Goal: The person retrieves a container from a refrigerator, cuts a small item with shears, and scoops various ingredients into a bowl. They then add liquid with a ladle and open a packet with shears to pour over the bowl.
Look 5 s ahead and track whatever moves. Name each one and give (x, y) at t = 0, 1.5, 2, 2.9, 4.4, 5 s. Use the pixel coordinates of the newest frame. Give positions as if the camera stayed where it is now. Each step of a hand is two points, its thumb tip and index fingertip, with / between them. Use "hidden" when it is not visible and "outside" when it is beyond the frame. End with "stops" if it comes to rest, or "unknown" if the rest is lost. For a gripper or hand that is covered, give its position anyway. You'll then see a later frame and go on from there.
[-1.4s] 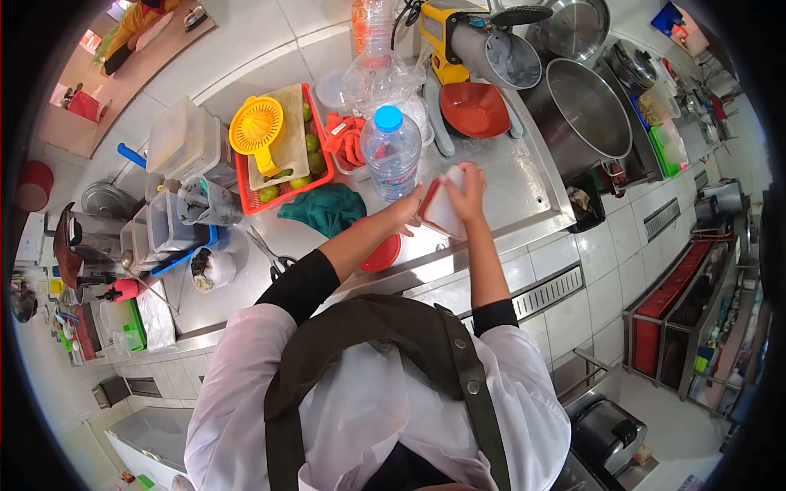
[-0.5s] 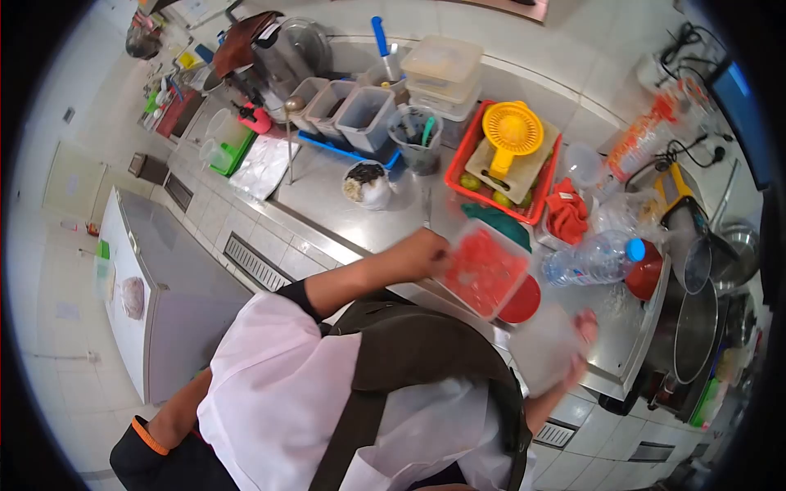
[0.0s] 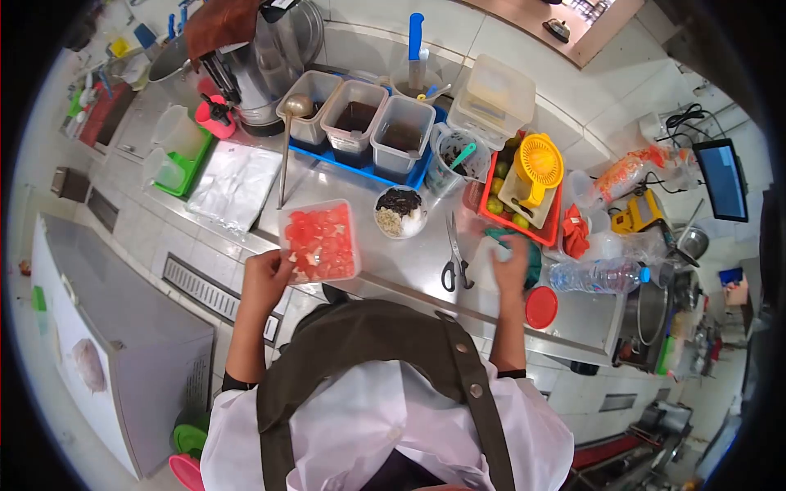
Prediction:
square plastic container of red fruit pieces: (319, 242) (316, 218) (318, 223) (284, 185) (294, 191) (307, 189)
yellow plastic spoon: (424, 97) (424, 97) (424, 97) (406, 90) (321, 187) (329, 173)
left hand: (289, 257)/(291, 259) (294, 221)/(290, 218) (296, 223)/(296, 206) (260, 194)/(273, 173) (273, 198)/(282, 180) (285, 194)/(297, 176)
right hand: (485, 254)/(496, 241) (449, 270)/(459, 268) (415, 101)/(416, 88) (425, 99)/(419, 88) (346, 165)/(342, 171) (352, 164)/(349, 164)

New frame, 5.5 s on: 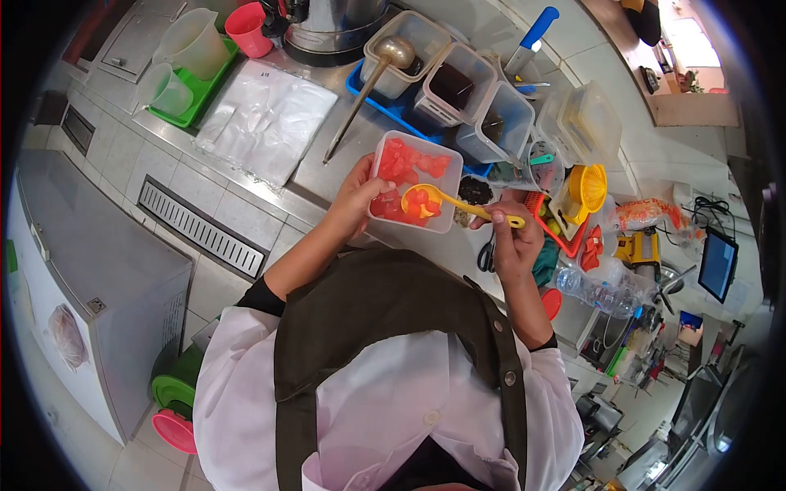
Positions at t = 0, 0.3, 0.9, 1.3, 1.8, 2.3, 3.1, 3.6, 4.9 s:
square plastic container of red fruit pieces: (414, 182) (411, 182) (420, 189) (418, 189) (399, 188) (414, 199) (415, 202) (415, 201) (377, 190)
yellow plastic spoon: (457, 205) (450, 208) (470, 204) (514, 220) (511, 232) (499, 225) (501, 224) (494, 221) (492, 218)
left hand: (390, 184)/(395, 157) (388, 186)/(391, 159) (398, 188)/(402, 163) (399, 190)/(403, 168) (382, 190)/(383, 166) (399, 204)/(398, 177) (400, 209)/(399, 179) (403, 209)/(400, 177) (358, 194)/(353, 176)
right hand: (494, 214)/(488, 209) (481, 220)/(476, 217) (516, 200)/(508, 198) (553, 235)/(545, 230) (525, 259)/(523, 253) (514, 251)/(513, 249) (515, 249)/(512, 246) (503, 246)/(501, 243) (504, 244)/(500, 241)

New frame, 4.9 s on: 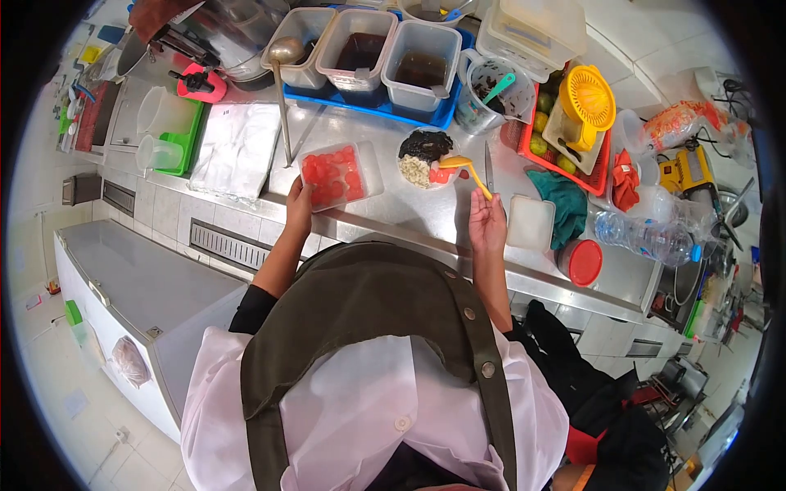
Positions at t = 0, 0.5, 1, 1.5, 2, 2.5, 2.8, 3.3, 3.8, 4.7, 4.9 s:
yellow plastic spoon: (470, 169) (480, 172) (468, 176) (469, 177) (509, 186) (482, 187) (496, 188) (466, 171) (473, 171) outside outside
left hand: (314, 185)/(311, 170) (422, 185)/(439, 161) (436, 180)/(445, 159) (439, 182)/(445, 161) (440, 195)/(453, 177) (463, 221)/(451, 181) (472, 228)/(469, 195) (415, 189)/(424, 171) (421, 197)/(429, 180) (298, 196)/(288, 180) (306, 193)/(305, 178)
right hand: (496, 196)/(490, 194) (506, 203)/(501, 194) (482, 209)/(480, 199) (481, 211)/(477, 203) (517, 211)/(515, 203) (494, 195)/(495, 192) (519, 195)/(517, 192) (475, 219)/(476, 207) (484, 221)/(484, 212) (457, 52)/(468, 37) (521, 191)/(534, 185)

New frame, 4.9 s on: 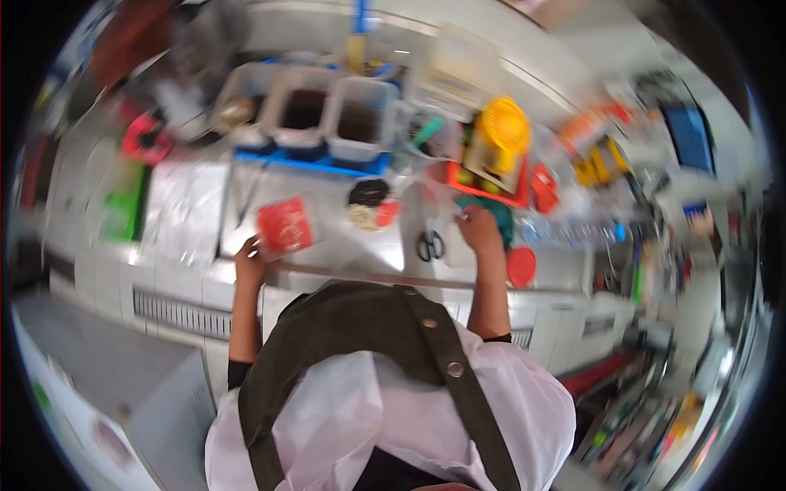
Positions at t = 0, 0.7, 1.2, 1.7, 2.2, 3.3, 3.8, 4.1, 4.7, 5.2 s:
square plastic container of red fruit pieces: (285, 227) (285, 227) (285, 227) (292, 223) (296, 216) (306, 208) (304, 213) (301, 216) (303, 208) (303, 208)
translucent square lid: (458, 245) (466, 238) (453, 221) (292, 218) (296, 212) (307, 207) (304, 211) (301, 214) (303, 207) (303, 207)
left hand: (262, 250)/(258, 235) (267, 238)/(266, 225) (258, 236)/(256, 222) (265, 226)/(254, 207) (268, 210)/(258, 190) (285, 177)/(288, 174) (292, 171)/(295, 173) (296, 184)/(287, 166) (301, 246)/(282, 178) (313, 244)/(292, 177)
right hand: (456, 219)/(466, 212) (450, 255)/(489, 247) (458, 230)/(465, 226) (296, 257)/(285, 242) (287, 248)/(275, 212) (303, 213)/(312, 183) (301, 212)/(312, 181) (302, 217)/(309, 185) (431, 140)/(430, 132) (385, 255)/(383, 238)

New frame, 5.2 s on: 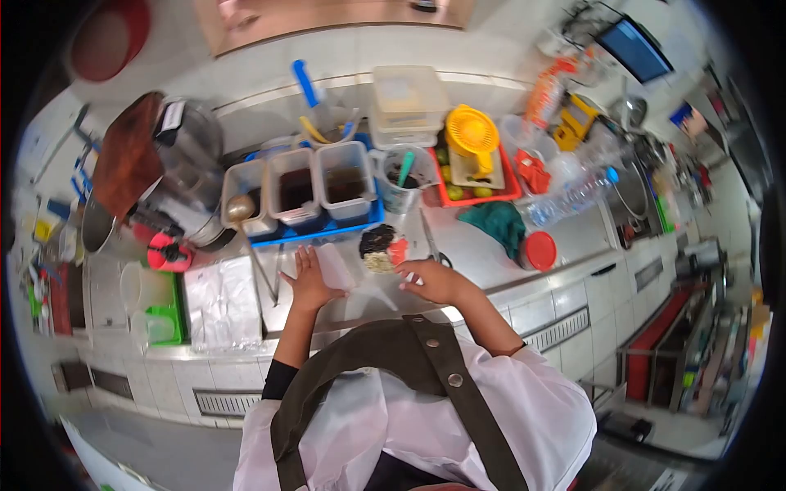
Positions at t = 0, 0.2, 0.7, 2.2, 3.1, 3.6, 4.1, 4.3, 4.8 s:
clear bowl with black and white toppings: (382, 248) (382, 248) (382, 248) (381, 248) (336, 284) (288, 287) (280, 267) (281, 258) (288, 247)
steel ladle with flat handle: hidden hidden hidden (304, 190) (302, 174) (277, 183) (294, 184) (289, 180) (287, 185)
left hand: (344, 299)/(306, 249) (346, 298)/(317, 247) (364, 320)/(330, 280) (401, 261)/(357, 241) (362, 306)/(311, 270) (319, 308)/(262, 282) (307, 284)/(256, 266) (306, 274)/(258, 257) (313, 262)/(264, 248)
right hand: (404, 286)/(398, 272) (410, 312)/(408, 295) (410, 326)/(406, 307) (307, 192)/(313, 188) (311, 153)/(310, 151) (306, 194)/(303, 188) (316, 151)/(318, 150) (317, 141)/(319, 140) unknown

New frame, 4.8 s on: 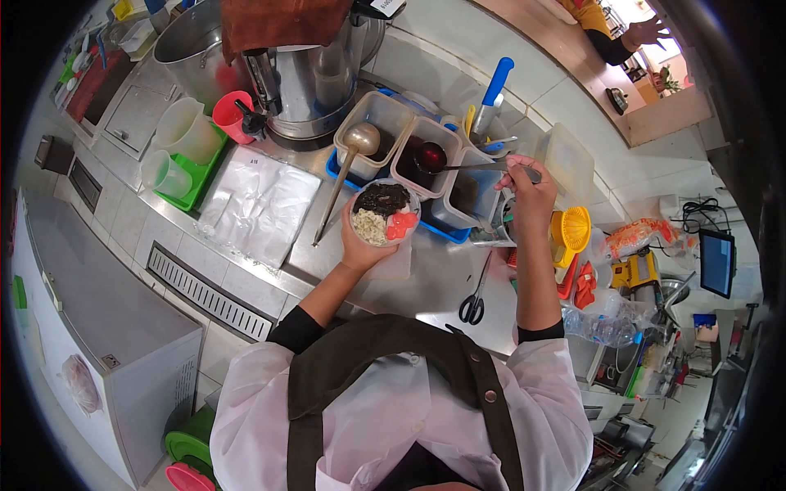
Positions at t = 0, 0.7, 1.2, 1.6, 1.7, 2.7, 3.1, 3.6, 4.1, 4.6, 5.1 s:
steel ladle with flat handle: (450, 171) (455, 182) (435, 213) (429, 210) (428, 208) (431, 223) (437, 207) (442, 167) (439, 172) (444, 172) (442, 204)

